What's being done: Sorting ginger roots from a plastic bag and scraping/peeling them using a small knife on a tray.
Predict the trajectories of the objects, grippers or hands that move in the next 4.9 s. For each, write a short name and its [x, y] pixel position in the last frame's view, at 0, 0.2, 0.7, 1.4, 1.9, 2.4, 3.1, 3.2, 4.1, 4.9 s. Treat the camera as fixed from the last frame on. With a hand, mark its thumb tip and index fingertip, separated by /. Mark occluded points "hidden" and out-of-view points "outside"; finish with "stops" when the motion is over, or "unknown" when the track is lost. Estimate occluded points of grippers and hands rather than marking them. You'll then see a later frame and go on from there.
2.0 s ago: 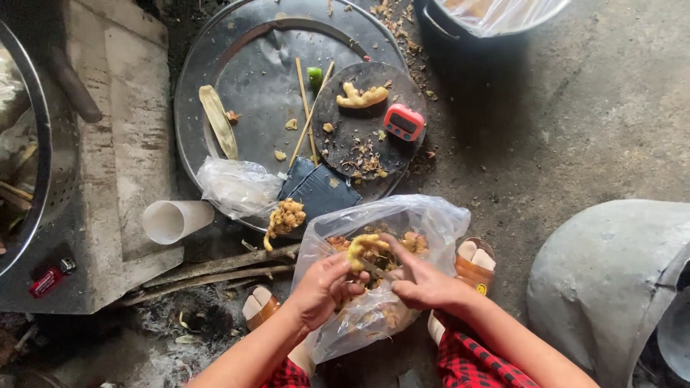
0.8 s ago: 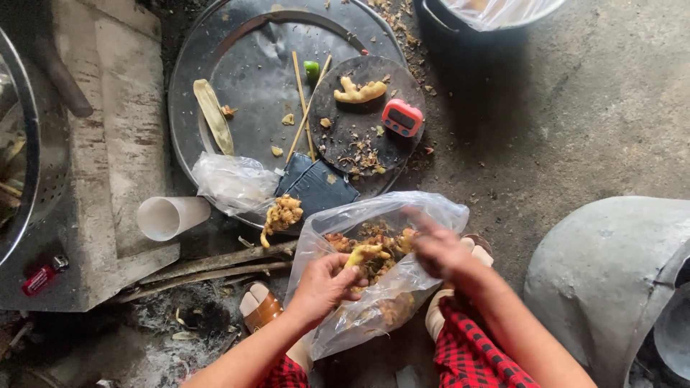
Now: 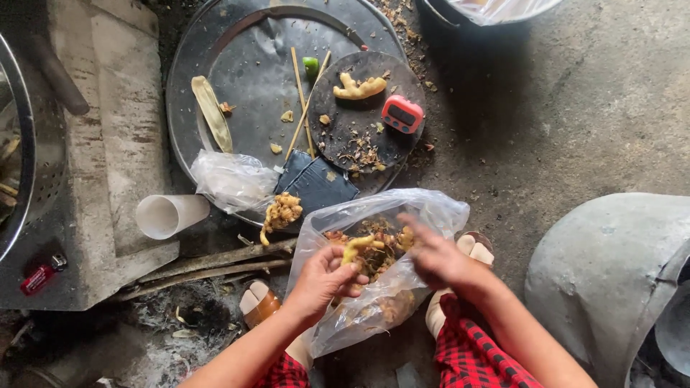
partly peeled ginger piece: [357, 247] [365, 247] [371, 251] [364, 250] [360, 263] [371, 273] [364, 266] [365, 262] stops
small knife: [376, 262] [374, 262] [389, 258] [374, 265] [388, 265] [386, 265] [382, 262] [398, 245] [383, 264] [388, 261]
left hand: [358, 267]/[354, 257] [368, 269]/[375, 247] [362, 258]/[371, 249] [363, 278]/[371, 246] [362, 270]/[367, 252] [367, 281]/[382, 261] [368, 287]/[377, 260] [369, 284]/[375, 258] [361, 278]/[368, 249] [363, 277]/[366, 246]
right hand: [408, 252]/[399, 217] [384, 275]/[365, 245] [398, 266]/[377, 234] [386, 278]/[376, 241] [396, 274]/[378, 239] [390, 271]/[371, 240] [393, 275]/[370, 249] [405, 251]/[386, 230] [393, 276]/[375, 234] [401, 264]/[380, 232]

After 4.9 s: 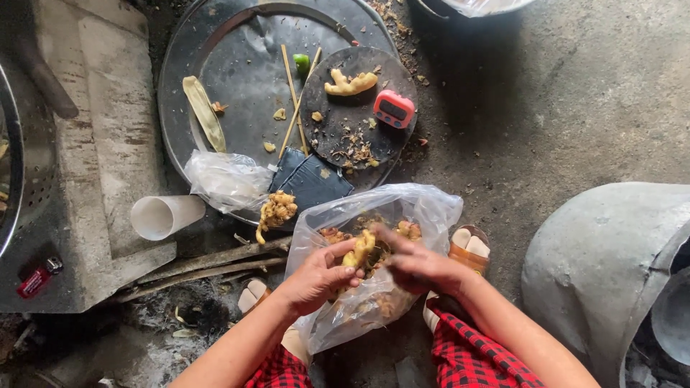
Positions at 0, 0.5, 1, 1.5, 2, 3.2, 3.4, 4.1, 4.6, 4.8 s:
partly peeled ginger piece: [359, 253] [356, 249] [358, 247] [352, 246] [359, 252] [354, 258] [355, 258] [364, 279] [341, 263] [348, 263]
small knife: [384, 255] [366, 267] [373, 266] [399, 246] [378, 269] [374, 279] [371, 279] [397, 239] [375, 270] [376, 270]
left hand: [359, 272]/[362, 241] [365, 273]/[359, 240] [359, 269]/[359, 252] [348, 263]/[350, 243] [358, 270]/[362, 257] [348, 270]/[363, 257] [346, 268]/[352, 262] [360, 293]/[361, 288] [344, 271]/[351, 259] [343, 276]/[351, 264]
right hand: [397, 258]/[376, 226] [376, 285]/[366, 237] [377, 283]/[374, 228] [398, 256]/[382, 226] [382, 281]/[366, 248] [387, 296]/[364, 245] [386, 294]/[364, 244] [407, 250]/[393, 227] [385, 284]/[371, 241] [390, 282]/[367, 249]

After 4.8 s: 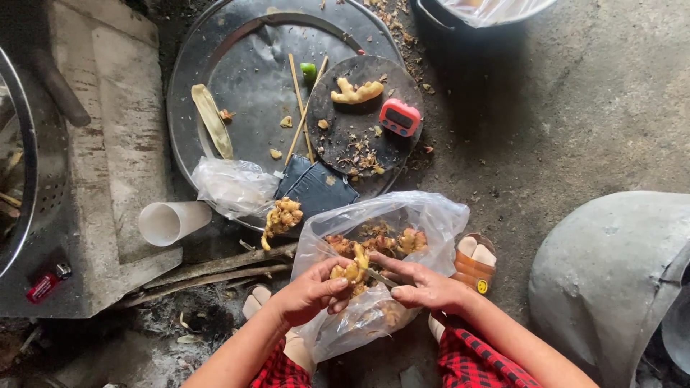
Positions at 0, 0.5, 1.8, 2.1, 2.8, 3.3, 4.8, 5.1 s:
partly peeled ginger piece: [353, 271] [359, 298] [356, 272] [358, 276] [355, 268] [357, 269] [361, 290] [350, 276]
small knife: [381, 278] [393, 268] hidden [376, 270] [378, 270] [378, 269] [411, 248] [378, 277]
left hand: [348, 284]/[356, 272] [352, 312]/[359, 309] [346, 284]/[355, 277] [353, 281]/[358, 274] [351, 282]/[357, 263] [353, 281]/[359, 266] [359, 306]/[350, 311] [357, 288]/[352, 289]
right hand: [395, 291]/[371, 257] [406, 276]/[379, 254] [415, 264]/[394, 228] [376, 281]/[364, 245] [385, 282]/[375, 244] [386, 282]/[377, 243] [416, 251]/[399, 228] [387, 290]/[375, 254]

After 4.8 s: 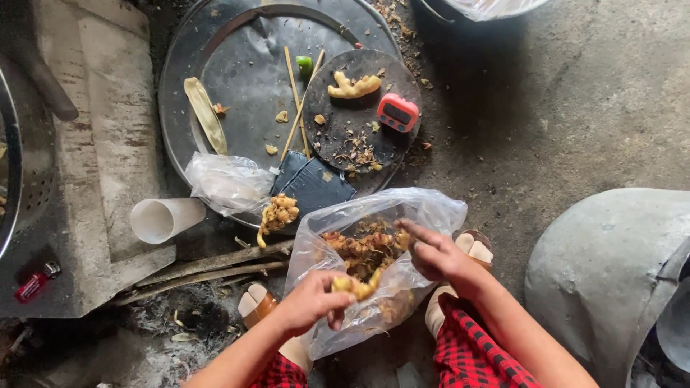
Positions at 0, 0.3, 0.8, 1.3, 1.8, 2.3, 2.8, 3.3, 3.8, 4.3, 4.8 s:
partly peeled ginger piece: [358, 287] [347, 272] [355, 270] [367, 278] [364, 281] [359, 276] [366, 267] [360, 264] [352, 262] [350, 266] [356, 276]
small knife: [409, 244] [375, 273] [376, 270] [382, 270] [381, 269] [381, 267] [381, 265] [381, 273] [374, 268] [382, 264] [385, 261]
left hand: [356, 302]/[347, 307] [354, 285]/[349, 285] [352, 284]/[358, 268] [364, 273]/[369, 254] [366, 286]/[372, 275] [363, 282]/[359, 271] [369, 278]/[376, 257] [361, 271]/[371, 251] [348, 267]/[355, 251] [352, 271]/[356, 256] [360, 273]/[367, 268]
right hand: [413, 247]/[396, 224] [384, 286]/[372, 250] [382, 285]/[373, 245] [390, 282]/[376, 250] [407, 255]/[387, 227] [392, 255]/[377, 230] [388, 278]/[371, 246] [393, 287]/[370, 255] [379, 279]/[364, 246] [389, 278]/[372, 244] [397, 272]/[372, 246]

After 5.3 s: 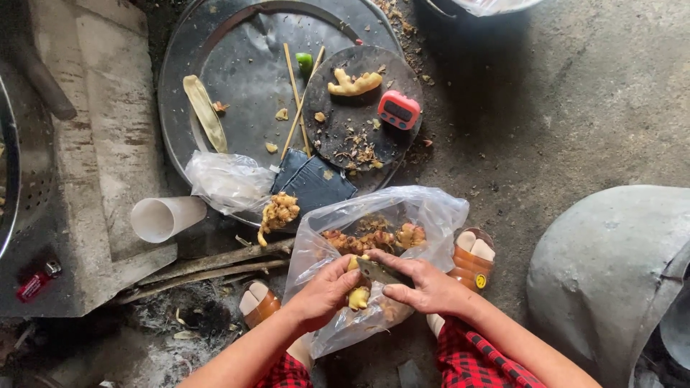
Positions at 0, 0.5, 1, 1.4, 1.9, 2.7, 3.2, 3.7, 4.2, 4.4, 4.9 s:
partly peeled ginger piece: [358, 287] [366, 301] [354, 295] [361, 284] [362, 271] [361, 271] [362, 271] [358, 261] stops
small knife: [376, 273] [384, 268] [387, 286] [381, 272] [374, 268] [377, 269] [377, 279] [385, 262] [377, 276] [377, 277] [418, 245]
left hand: [361, 273]/[370, 270] [372, 294]/[386, 286] [362, 283]/[372, 290] [375, 300]/[372, 294] [372, 276]/[378, 275] [367, 277]/[375, 270] [352, 269]/[374, 251] [353, 273]/[363, 240] [365, 273]/[372, 251] [369, 277]/[376, 268] [367, 287]/[370, 269]
right hand: [386, 289]/[369, 251] [391, 280]/[370, 251] [398, 297]/[369, 266] [390, 283]/[367, 259] [388, 281]/[366, 252] [392, 285]/[369, 253] [389, 295]/[367, 257] [387, 278]/[375, 241] [391, 292]/[369, 255] [388, 293]/[369, 256] [413, 263]/[406, 218]

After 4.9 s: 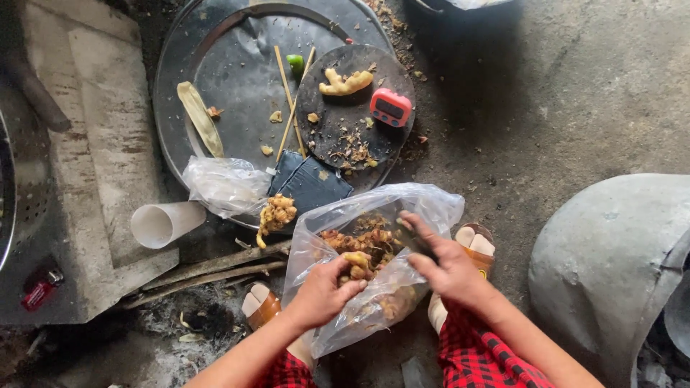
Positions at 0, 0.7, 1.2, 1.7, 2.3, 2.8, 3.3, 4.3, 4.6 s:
partly peeled ginger piece: [356, 264] [352, 293] [346, 309] [352, 290] [360, 261] [359, 265] [359, 266] [356, 252] [347, 257]
small knife: [415, 241] [380, 289] [398, 259] [369, 285] [388, 263] [373, 270] [410, 244] [398, 253] [369, 289]
left hand: [365, 285]/[368, 267] [337, 304]/[368, 309] [345, 326]/[359, 327] [363, 304]/[376, 300] [358, 273]/[370, 253] [359, 281]/[366, 274] [362, 282]/[374, 265] [356, 272]/[371, 256] [340, 279]/[351, 251]
right hand: [410, 259]/[401, 215] [391, 301]/[356, 271] [408, 272]/[379, 243] [386, 301]/[366, 268] [392, 277]/[378, 241] [382, 285]/[372, 244] [409, 259]/[394, 222] [401, 264]/[382, 239] [378, 306]/[361, 246]

